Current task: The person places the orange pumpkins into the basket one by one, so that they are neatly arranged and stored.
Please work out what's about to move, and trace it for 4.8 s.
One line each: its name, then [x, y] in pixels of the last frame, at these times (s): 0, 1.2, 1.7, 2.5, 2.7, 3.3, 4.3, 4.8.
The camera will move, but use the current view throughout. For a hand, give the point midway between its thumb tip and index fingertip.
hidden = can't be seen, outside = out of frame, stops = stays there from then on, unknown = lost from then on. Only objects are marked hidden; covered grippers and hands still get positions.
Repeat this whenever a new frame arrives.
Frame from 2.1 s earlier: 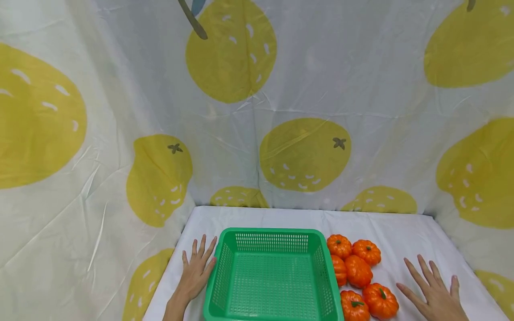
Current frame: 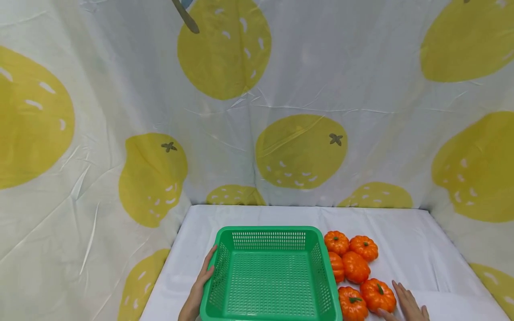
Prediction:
small orange pumpkin: [377, 296] [381, 292] [365, 268] [322, 248] [314, 246] [287, 240] [256, 248] [253, 258]
right hand: [393, 300] [389, 291] [376, 266] [331, 245] [323, 243] [293, 237] [262, 246] [258, 254]

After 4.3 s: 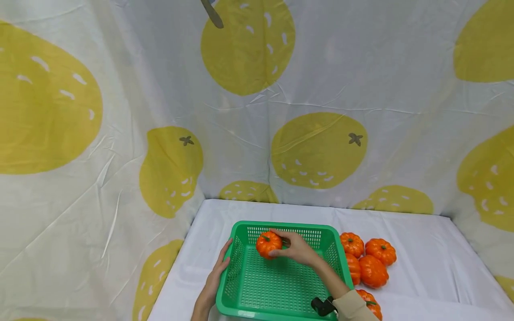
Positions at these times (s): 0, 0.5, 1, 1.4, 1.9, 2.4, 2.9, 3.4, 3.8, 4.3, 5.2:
small orange pumpkin: [269, 244] [265, 254] [266, 257] [266, 257] [261, 254] [257, 253] stops
right hand: [275, 243] [270, 251] [271, 254] [272, 255] [268, 253] [262, 252] [262, 252] [262, 251] [263, 250] [281, 240] [372, 242]

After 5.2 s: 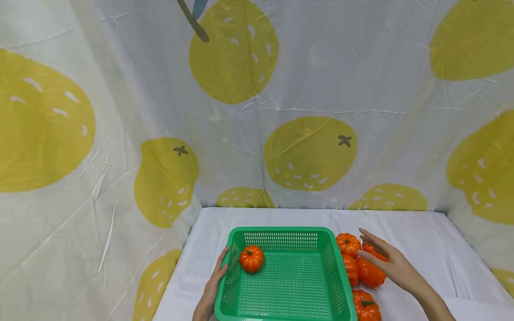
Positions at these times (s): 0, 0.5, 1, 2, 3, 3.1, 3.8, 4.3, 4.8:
small orange pumpkin: [374, 251] [374, 251] [374, 251] [378, 250] [386, 256] [388, 258] [400, 254] [363, 230] [320, 225]
right hand: [366, 241] [401, 250] [400, 250] [391, 247] [397, 254] [398, 256] [413, 251] [377, 228] [331, 223]

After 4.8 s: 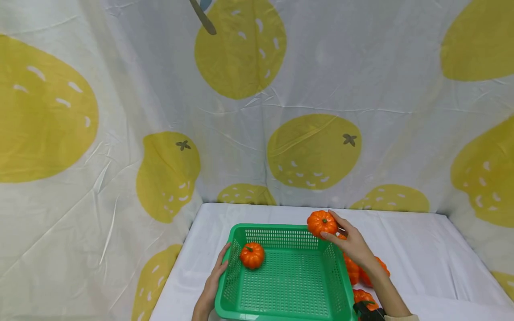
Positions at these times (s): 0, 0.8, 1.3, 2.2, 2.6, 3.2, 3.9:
small orange pumpkin: [322, 224] [294, 235] [287, 243] [283, 257] stops
right hand: [333, 222] [302, 234] [294, 242] [289, 255] stops

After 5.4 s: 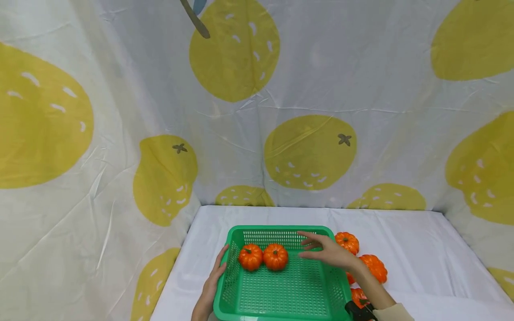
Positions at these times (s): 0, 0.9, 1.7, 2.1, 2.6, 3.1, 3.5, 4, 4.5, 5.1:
small orange pumpkin: [373, 268] [373, 268] [372, 269] [372, 270] [383, 275] [381, 274] [384, 273] [392, 275] [387, 278] [388, 278]
right hand: [305, 243] [386, 254] [379, 264] [380, 265] [391, 273] [386, 274] [392, 276] [400, 276] [394, 280] [396, 280]

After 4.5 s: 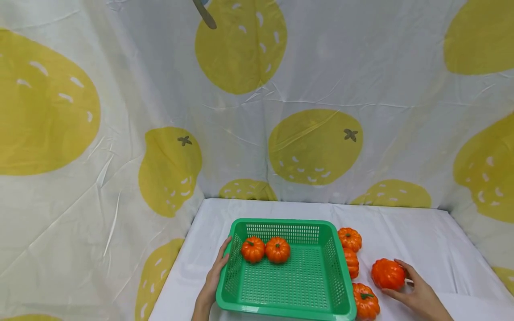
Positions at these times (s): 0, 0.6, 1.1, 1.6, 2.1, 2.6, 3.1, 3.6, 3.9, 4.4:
small orange pumpkin: [389, 275] [390, 275] [394, 272] [391, 277] [394, 279] [376, 254] [339, 235] [316, 236] [308, 236] [303, 246]
right hand: [395, 277] [398, 277] [400, 274] [399, 279] [405, 282] [388, 254] [348, 235] [323, 235] [317, 236] [312, 247]

